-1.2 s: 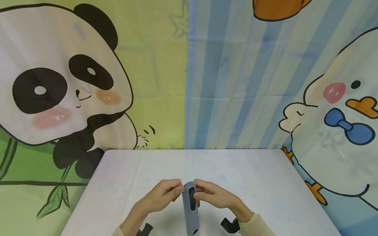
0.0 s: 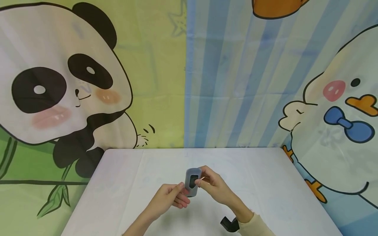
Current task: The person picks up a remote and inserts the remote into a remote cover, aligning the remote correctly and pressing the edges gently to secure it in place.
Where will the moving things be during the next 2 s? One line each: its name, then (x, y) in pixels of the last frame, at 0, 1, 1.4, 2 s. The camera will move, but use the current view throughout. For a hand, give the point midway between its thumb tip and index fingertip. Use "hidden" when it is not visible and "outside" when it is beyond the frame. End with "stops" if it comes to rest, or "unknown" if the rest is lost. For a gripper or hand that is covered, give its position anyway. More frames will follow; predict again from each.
remote in blue-gray silicone cover: (192, 182) (190, 181) (192, 182) (190, 173)
left hand: (185, 191) (185, 183) (188, 183) (185, 173)

